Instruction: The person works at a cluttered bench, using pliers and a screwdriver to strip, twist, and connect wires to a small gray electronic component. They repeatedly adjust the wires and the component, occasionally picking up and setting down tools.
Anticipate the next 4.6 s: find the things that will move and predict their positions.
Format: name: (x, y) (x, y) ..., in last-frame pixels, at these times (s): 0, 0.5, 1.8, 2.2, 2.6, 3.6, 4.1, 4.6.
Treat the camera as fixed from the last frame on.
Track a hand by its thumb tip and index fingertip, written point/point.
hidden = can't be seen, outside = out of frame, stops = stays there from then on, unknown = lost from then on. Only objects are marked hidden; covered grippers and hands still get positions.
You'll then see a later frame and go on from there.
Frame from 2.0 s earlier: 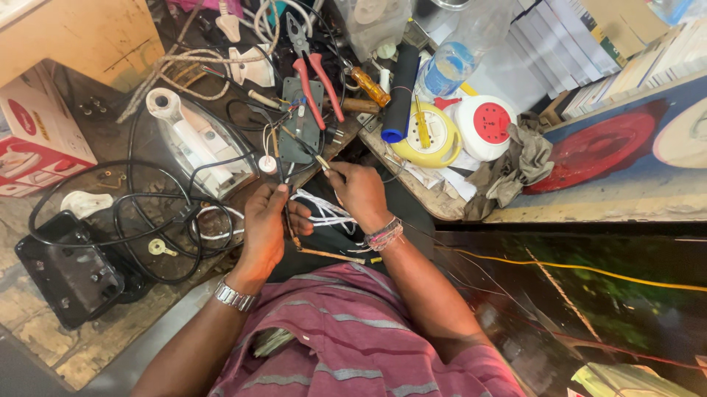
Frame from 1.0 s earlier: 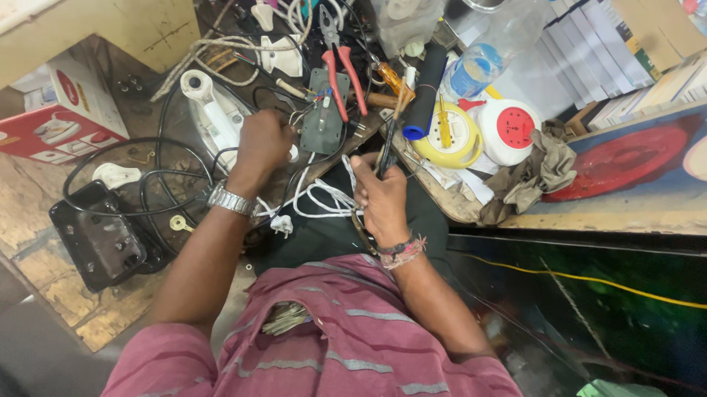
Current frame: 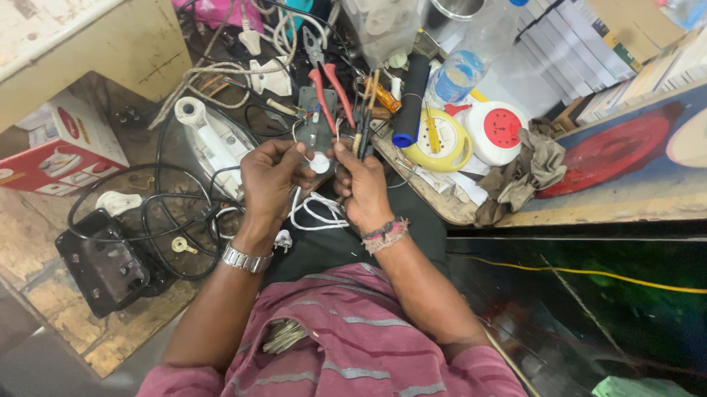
small white cylindrical capacitor with wire leads: (319, 163) (328, 174) hidden (283, 155) stops
short black test probe with tan tip: (359, 124) (351, 123) (364, 147) (324, 170) (285, 170) (302, 159) stops
long black test probe with tan tip: (368, 116) (359, 114) (373, 139) (330, 165) (370, 138) (327, 150) stops
left hand: (302, 146)/(305, 150) (311, 149)/(313, 154) (298, 158)/(293, 151) (319, 193)/(337, 193) (283, 180)/(295, 177) (308, 168)/(314, 172) (308, 169)/(313, 172) (305, 165)/(310, 168)
right hand: (339, 148)/(335, 149) (334, 154)/(332, 156) (352, 180)/(343, 175) (328, 210)/(320, 217) (374, 162)/(379, 149) (335, 166)/(340, 160) stops

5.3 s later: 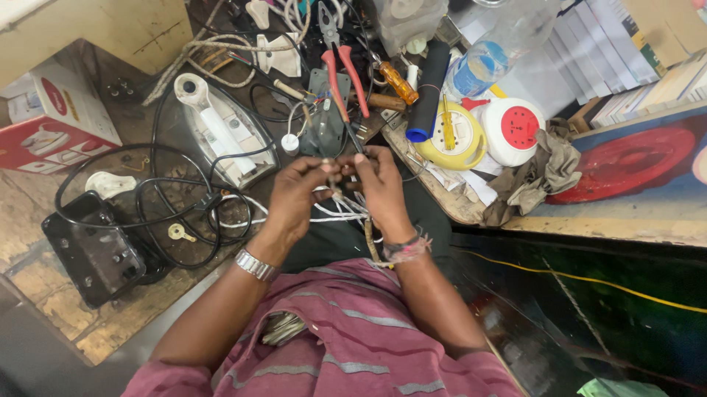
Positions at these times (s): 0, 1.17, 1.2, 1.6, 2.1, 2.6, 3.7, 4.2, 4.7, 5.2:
small white cylindrical capacitor with wire leads: (291, 142) (320, 161) (321, 158) (332, 166) (332, 171) (331, 176) (327, 167) (290, 140) (286, 137) hidden
short black test probe with tan tip: (320, 149) (352, 128) (354, 126) (352, 128) (350, 130) (349, 133) (365, 129) (372, 136) stops
long black test probe with tan tip: (350, 130) (361, 112) (365, 110) (361, 113) (359, 113) (357, 117) (377, 117) (389, 129) (388, 131) (391, 136)
left hand: (326, 166)/(328, 163) (314, 138)/(315, 141) (313, 137)/(315, 140) (318, 139)/(319, 142) (319, 141)/(321, 144) (321, 147)/(322, 151) (312, 148)/(313, 149) (285, 116)/(283, 114) (289, 117)/(287, 112) (312, 139)/(306, 131)
right hand: (357, 158)/(357, 152) (332, 145)/(334, 142) (336, 144)/(337, 141) (339, 149)/(336, 147) (337, 154)/(334, 152) (336, 158)/(331, 157) (348, 152)/(344, 150) (367, 160)/(357, 155) (365, 162)/(357, 153) (361, 171)/(360, 165)

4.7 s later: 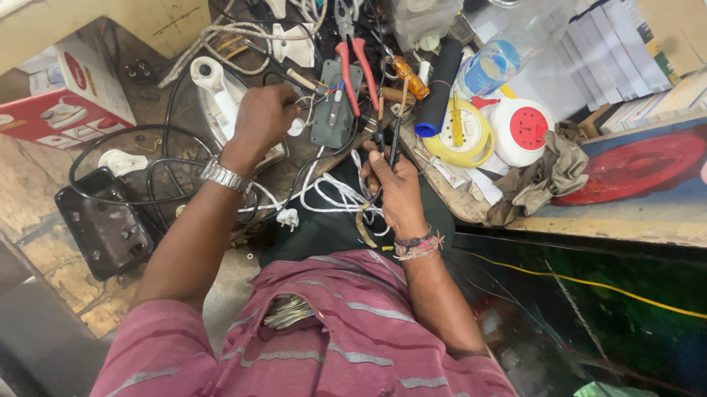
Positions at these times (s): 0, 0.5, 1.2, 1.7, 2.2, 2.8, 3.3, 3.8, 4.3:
short black test probe with tan tip: (380, 129) (377, 131) (393, 123) (393, 125) (354, 143) (310, 154) (331, 154) stops
long black test probe with tan tip: (398, 125) (400, 129) (419, 121) (420, 122) (387, 129) (419, 120) (367, 129) stops
left hand: (300, 106)/(299, 102) (322, 128)/(317, 121) (308, 113)/(307, 109) (330, 136)/(302, 103) (346, 158)/(348, 152) (307, 168)/(320, 169) (327, 174)/(332, 173) (330, 168)/(333, 169) (331, 168)/(334, 170)
right hand: (373, 154)/(366, 145) (369, 162)/(368, 156) (389, 154)/(389, 152) (392, 158)/(391, 155) (361, 171)/(361, 166) (423, 150)/(427, 138) (386, 150)/(390, 144) (384, 152)/(387, 146) (383, 152)/(385, 148)

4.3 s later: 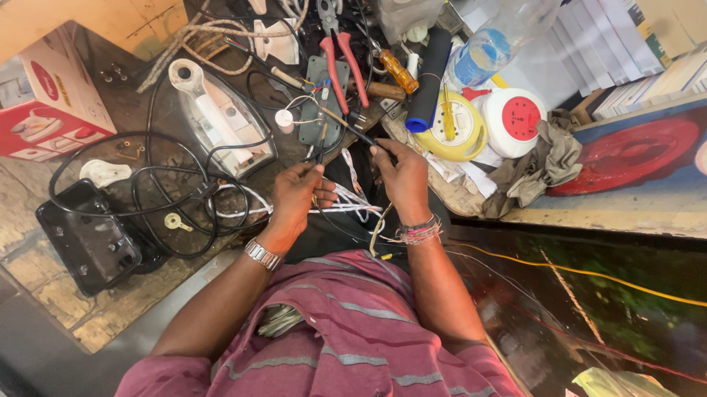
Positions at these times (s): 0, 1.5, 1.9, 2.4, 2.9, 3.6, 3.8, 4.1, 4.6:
small white cylindrical capacitor with wire leads: (284, 119) (284, 119) (293, 123) (304, 128) (329, 147) (309, 142) (295, 127) (289, 140) hidden
short black test probe with tan tip: (321, 148) (341, 139) (431, 147) (381, 135) (371, 127) (378, 131) (398, 137) (393, 137) (386, 141)
long black test probe with tan tip: (353, 128) (364, 124) (431, 132) (390, 118) (378, 103) (384, 112) (406, 117) (400, 116) (393, 121)
left hand: (321, 166)/(324, 168) (344, 163)/(345, 159) (303, 89)/(301, 80) (295, 107)/(297, 109) (309, 128)/(311, 133) (302, 121)/(304, 123) (290, 108)/(289, 108) (288, 108)/(285, 107) (295, 112)/(292, 103)
right hand: (373, 148)/(375, 143) (379, 156)/(371, 154) (401, 155)/(400, 158) (358, 150)/(358, 142) (345, 143)/(347, 138) (359, 143)/(357, 135) (385, 144)/(378, 136) (379, 152)/(375, 141) (371, 156)/(368, 147)

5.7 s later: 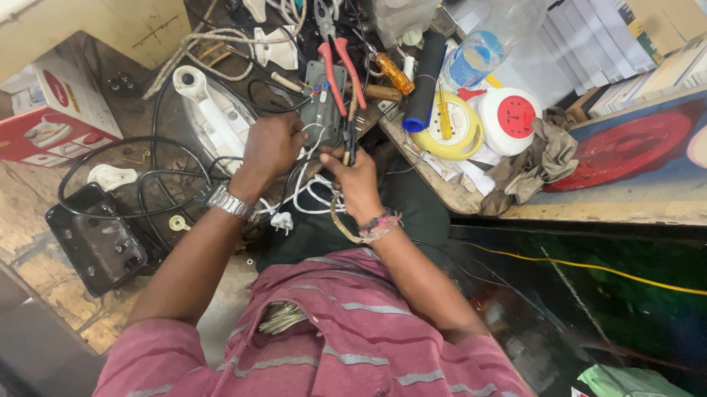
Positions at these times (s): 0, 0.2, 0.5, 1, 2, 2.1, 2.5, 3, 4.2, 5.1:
small white cylindrical capacitor with wire leads: (302, 153) (303, 154) (302, 142) (287, 141) stops
short black test probe with tan tip: (347, 138) (347, 134) (355, 138) (387, 129) (340, 166) (330, 162) (302, 147) (308, 143) (317, 146) (317, 145)
long black test probe with tan tip: (353, 121) (355, 118) (365, 115) (395, 116) (374, 133) (370, 133) (365, 160) (354, 157) stops
left hand: (307, 133)/(299, 130) (301, 126)/(297, 126) (295, 112)/(291, 110) (291, 118)/(285, 116) (345, 188)/(356, 186) (334, 181)/(344, 182) (298, 163)/(310, 167) (306, 157)/(316, 162) (314, 162)/(323, 168) (315, 161)/(324, 167)
right hand: (324, 158)/(332, 154) (322, 153)/(336, 153) (328, 156)/(345, 156) (381, 148)/(373, 139) (357, 187)/(359, 167) (362, 184)/(362, 167) (380, 171)/(384, 163) (366, 170)/(370, 162) stops

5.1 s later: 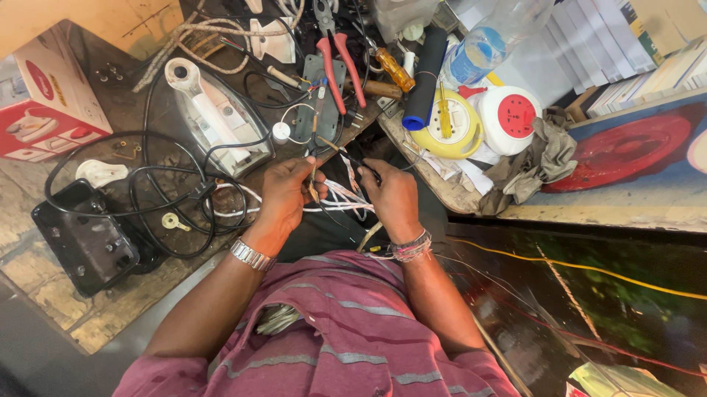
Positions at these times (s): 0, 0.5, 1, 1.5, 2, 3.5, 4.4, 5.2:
small white cylindrical capacitor with wire leads: (281, 131) (281, 131) (281, 131) (281, 131) (281, 131) (332, 157) (294, 120) (274, 123)
short black test probe with tan tip: (313, 141) (313, 141) (312, 141) (313, 141) (354, 138) (378, 130) (408, 148) (406, 188)
long black test probe with tan tip: (350, 157) (350, 157) (350, 157) (351, 157) (374, 130) (387, 99) (421, 112) (417, 165)
left hand: (311, 158)/(320, 164) (311, 159)/(320, 164) (311, 159)/(319, 164) (311, 158)/(319, 164) (350, 164)/(350, 162) (317, 130)/(321, 141) (283, 98)/(282, 109) (424, 213)/(438, 208)
right hand: (360, 170)/(366, 160) (361, 171)/(367, 160) (361, 170)/(366, 161) (361, 170)/(367, 161) (382, 169)/(379, 166) (349, 148)/(350, 140) (390, 152)/(387, 144) (414, 228)/(423, 210)

